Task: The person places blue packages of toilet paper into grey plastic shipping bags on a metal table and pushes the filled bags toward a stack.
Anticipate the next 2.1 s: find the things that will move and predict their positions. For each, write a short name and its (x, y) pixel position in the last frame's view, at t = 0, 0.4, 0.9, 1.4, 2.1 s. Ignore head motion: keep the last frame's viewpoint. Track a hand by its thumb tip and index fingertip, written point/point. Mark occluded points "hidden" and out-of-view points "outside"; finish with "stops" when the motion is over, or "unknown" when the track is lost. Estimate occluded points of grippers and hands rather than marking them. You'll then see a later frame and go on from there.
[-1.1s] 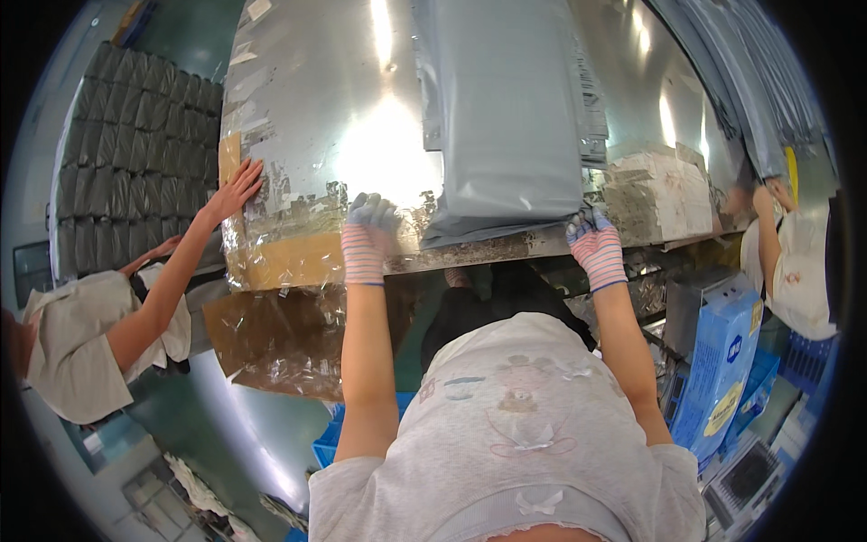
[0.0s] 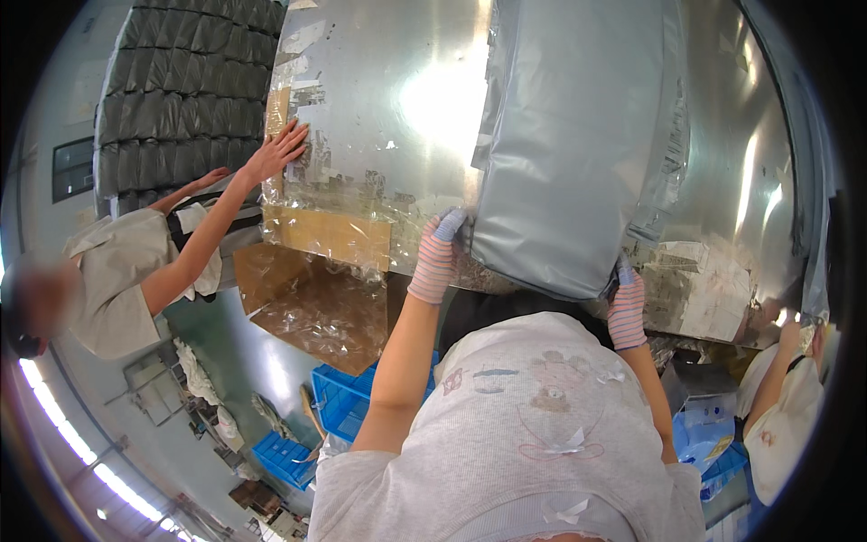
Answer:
filled grey plastic shipping bag: (569, 135) (572, 120) (578, 52) (388, 27) (307, 37)
left hand: (455, 216)/(468, 221) (478, 181)/(487, 176) (472, 176)/(501, 156) (290, 139)/(286, 114) (439, 253)/(444, 237)
right hand: (627, 260)/(613, 267) (607, 244)/(621, 224) (626, 234)/(612, 211) (425, 176)/(448, 127) (588, 235)/(596, 224)

